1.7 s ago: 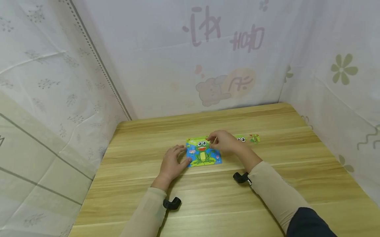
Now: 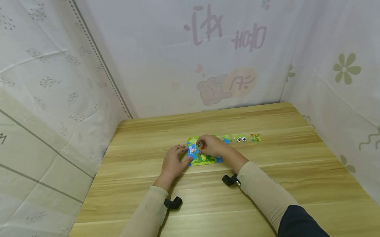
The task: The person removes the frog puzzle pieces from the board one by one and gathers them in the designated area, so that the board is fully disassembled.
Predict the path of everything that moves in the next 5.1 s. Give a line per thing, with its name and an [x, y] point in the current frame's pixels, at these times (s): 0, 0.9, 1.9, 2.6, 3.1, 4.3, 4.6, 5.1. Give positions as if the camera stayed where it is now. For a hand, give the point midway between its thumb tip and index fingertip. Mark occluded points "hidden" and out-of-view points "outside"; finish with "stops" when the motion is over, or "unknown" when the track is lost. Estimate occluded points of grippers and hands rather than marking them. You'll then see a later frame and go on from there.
blue puzzle piece with pink lotus: [193, 150] [194, 150] [194, 150] [203, 145] [216, 145] [227, 147] stops
right hand: [193, 150] [194, 148] [195, 148] [206, 145] [218, 144] [229, 146] stops

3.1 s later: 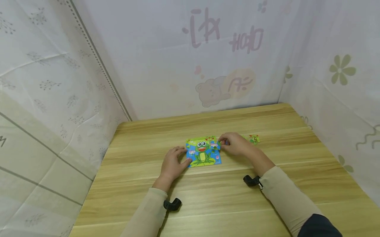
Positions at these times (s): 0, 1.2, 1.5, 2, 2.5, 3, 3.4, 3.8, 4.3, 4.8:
blue puzzle piece with pink lotus: [215, 146] [226, 148] [226, 149] [227, 150] [226, 150] [226, 150] [226, 150] [226, 150] [225, 150] hidden
right hand: [216, 145] [227, 147] [228, 148] [228, 149] [228, 149] [228, 149] [228, 149] [228, 148] [222, 147] [209, 148]

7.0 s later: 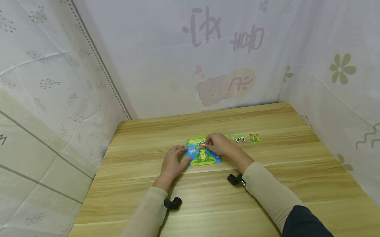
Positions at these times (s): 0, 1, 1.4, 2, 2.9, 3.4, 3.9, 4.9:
puzzle piece with red frog mouth: [203, 149] [205, 148] [212, 146] [223, 147] [239, 147] [241, 147] stops
right hand: [203, 147] [205, 147] [211, 146] [223, 146] [239, 146] [241, 146] stops

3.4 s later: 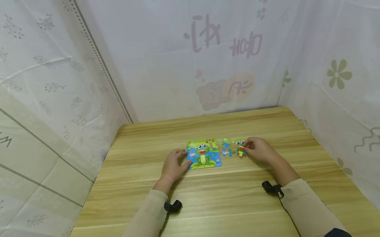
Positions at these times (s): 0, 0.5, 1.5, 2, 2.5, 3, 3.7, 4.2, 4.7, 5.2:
left hand: [185, 158] [185, 158] [185, 157] [185, 157] [189, 157] [199, 159] [204, 161] stops
right hand: [241, 150] [242, 150] [242, 151] [239, 149] [230, 148] [217, 150] [210, 152] stops

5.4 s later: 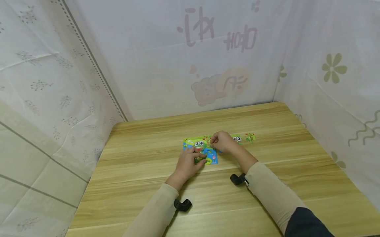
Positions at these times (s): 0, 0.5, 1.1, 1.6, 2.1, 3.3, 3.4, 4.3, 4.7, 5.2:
blue and green puzzle piece: [208, 149] [208, 149] [207, 149] [207, 149] [208, 148] [225, 143] [228, 142] [243, 146] [248, 147] [253, 149]
left hand: [202, 160] [203, 161] [203, 160] [203, 161] [203, 160] [202, 159] [202, 159] [193, 155] [185, 156] [181, 159]
right hand: [207, 146] [207, 146] [207, 146] [207, 145] [208, 144] [226, 140] [229, 140] [245, 142] [249, 142] [254, 144]

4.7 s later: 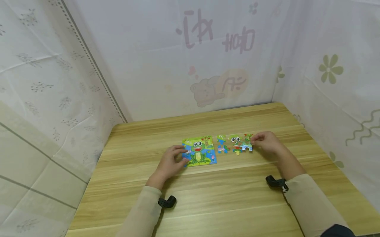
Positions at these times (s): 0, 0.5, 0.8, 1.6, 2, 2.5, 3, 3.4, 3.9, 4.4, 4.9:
blue and green puzzle piece: [246, 147] [252, 149] [253, 151] stops
right hand: [248, 143] [253, 145] [253, 146] [255, 146] [256, 146] [256, 145] [248, 142] [229, 142] [208, 145] [196, 153] [190, 159]

